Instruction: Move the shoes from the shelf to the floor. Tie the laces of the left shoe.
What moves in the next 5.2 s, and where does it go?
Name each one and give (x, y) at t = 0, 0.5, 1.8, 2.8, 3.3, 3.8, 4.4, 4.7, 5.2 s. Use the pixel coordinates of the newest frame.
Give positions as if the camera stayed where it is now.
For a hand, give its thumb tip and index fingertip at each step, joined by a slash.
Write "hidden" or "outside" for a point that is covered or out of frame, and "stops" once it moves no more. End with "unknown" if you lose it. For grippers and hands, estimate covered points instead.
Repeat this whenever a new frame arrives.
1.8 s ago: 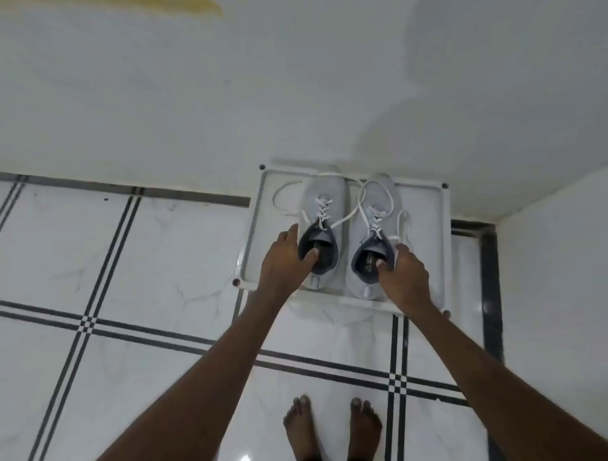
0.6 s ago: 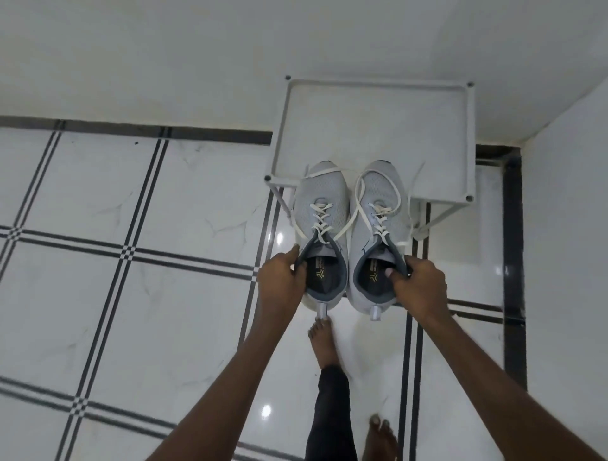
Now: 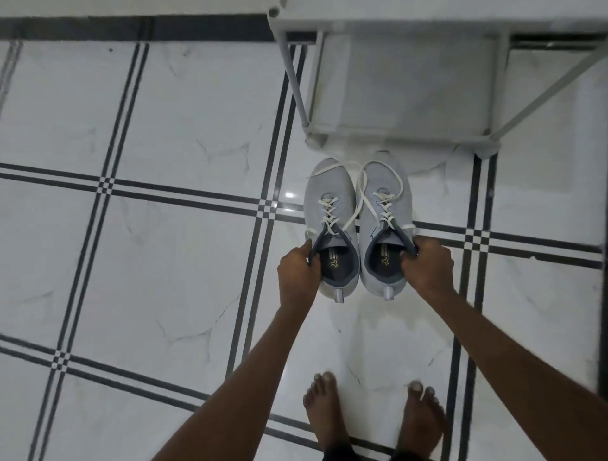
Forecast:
grey sneaker with white laces: (332, 229) (306, 230) (299, 232) (290, 237) (286, 241) (286, 242) (287, 235) stops
grey sneaker with white laces: (385, 224) (362, 223) stops
left hand: (312, 254)/(317, 246) (290, 251)/(295, 248) (286, 241)/(283, 231) (268, 222)/(271, 225) (283, 212)/(284, 223) (268, 216)/(273, 210) (251, 240)/(251, 243) (282, 233)/(279, 230) (279, 241)/(278, 233)
right hand: (406, 254)/(408, 256) (376, 248)/(377, 249) (310, 227)/(308, 226) (298, 216)/(295, 219) (282, 200)/(282, 209) (284, 214)/(275, 217) (318, 201)/(320, 199) (294, 229)/(288, 228) (297, 228)/(295, 230)

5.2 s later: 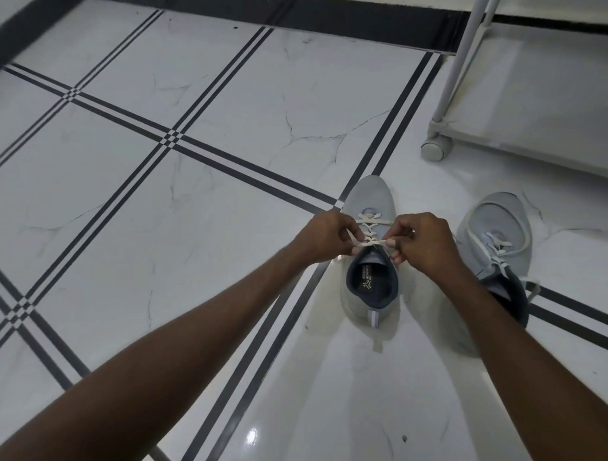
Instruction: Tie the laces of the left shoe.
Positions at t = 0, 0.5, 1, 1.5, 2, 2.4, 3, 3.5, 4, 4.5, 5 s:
grey sneaker with white laces: (371, 249) (363, 251) (363, 253) (361, 256) (362, 256) (362, 254) (365, 255) (369, 262) (369, 257) (369, 258) (364, 261)
left hand: (358, 252)/(359, 241) (331, 251)/(330, 255) (325, 261)/(324, 259) (345, 218)/(352, 217) (355, 232)/(360, 227) (363, 232)/(369, 239) (362, 241)/(358, 239) (367, 247)/(360, 246) (333, 256)/(326, 263) (354, 262)/(349, 250) (327, 263)/(334, 266)
right hand: (391, 242)/(390, 243) (415, 260)/(402, 256) (405, 259)/(404, 260) (377, 233)/(374, 236) (377, 232)/(359, 221) (363, 229)/(363, 221) (372, 230)/(369, 232) (372, 245)/(366, 248) (418, 262)/(409, 259) (394, 250)/(394, 252) (404, 256)/(404, 268)

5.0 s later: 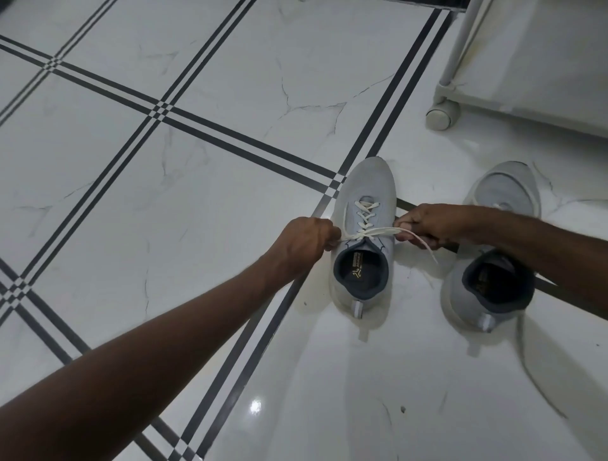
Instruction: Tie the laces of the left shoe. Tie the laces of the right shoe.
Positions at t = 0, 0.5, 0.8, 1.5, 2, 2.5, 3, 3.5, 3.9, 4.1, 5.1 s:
grey sneaker with white laces: (496, 244) (496, 244) (496, 244) (496, 244) (496, 244) (505, 245) (510, 249) (507, 249) (513, 251) (524, 250) (515, 246)
left hand: (325, 238)/(333, 241) (316, 247)/(318, 252) (330, 233)/(326, 212) (341, 231)/(334, 233) (344, 237)/(329, 237) (481, 241)/(502, 224) (448, 227)/(451, 236) (456, 207)/(423, 231) (517, 222)/(524, 218) (556, 228)/(563, 239) (488, 191)/(475, 202)
right hand: (405, 231)/(405, 242) (401, 234)/(407, 244) (402, 229)/(408, 231) (391, 233)/(387, 239) (391, 239)/(396, 231) (529, 263)/(528, 252) (579, 278)/(559, 273) (585, 245)/(585, 279) (587, 193)/(569, 199) (584, 175)/(573, 180) (568, 201)/(563, 207)

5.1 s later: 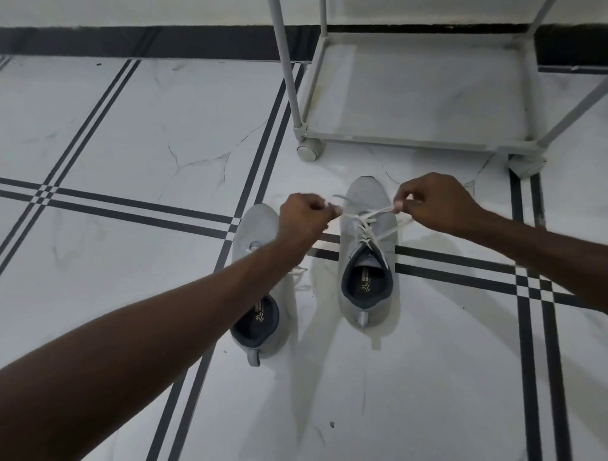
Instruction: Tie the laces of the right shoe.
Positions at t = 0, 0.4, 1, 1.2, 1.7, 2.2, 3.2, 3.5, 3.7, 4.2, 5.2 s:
left hand: (339, 209)/(330, 221) (353, 242)/(341, 230) (335, 249)/(338, 248) (329, 265)/(330, 263) (327, 234)/(323, 246) (364, 224)/(365, 225) (364, 225)/(370, 232) (361, 243)/(353, 240) (362, 237)/(356, 231) (323, 259)/(313, 261) (315, 263)/(317, 272)
right hand: (395, 204)/(394, 209) (405, 241)/(397, 223) (389, 250)/(388, 245) (408, 269)/(386, 262) (397, 250)/(399, 253) (377, 232)/(369, 227) (371, 239)/(373, 232) (374, 231)/(369, 234) (371, 235)/(357, 234) (390, 253)/(397, 257) (398, 250)/(407, 261)

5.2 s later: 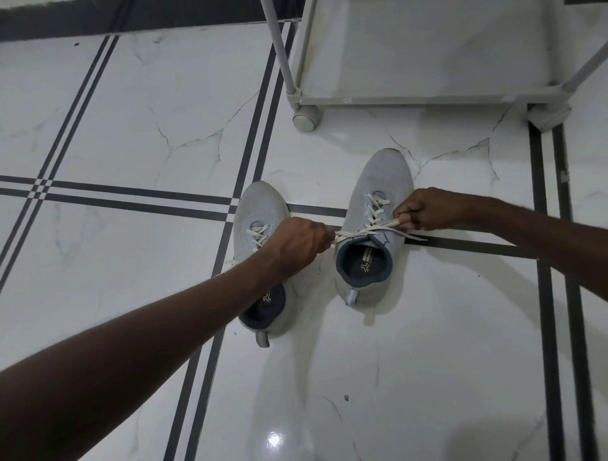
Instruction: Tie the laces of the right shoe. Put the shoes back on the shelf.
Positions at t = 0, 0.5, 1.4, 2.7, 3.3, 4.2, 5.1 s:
grey sneaker with white laces: (261, 259) (261, 259) (261, 259) (277, 259) outside hidden outside
grey sneaker with white laces: (372, 226) (372, 227) (376, 231) (337, 247) outside hidden outside
left hand: (319, 240)/(322, 249) (341, 240)/(336, 207) (339, 240)/(330, 242) (271, 299)/(260, 294) outside unknown
right hand: (407, 220)/(418, 230) (398, 218)/(403, 214) (403, 230)/(402, 235) (361, 277)/(364, 272) unknown

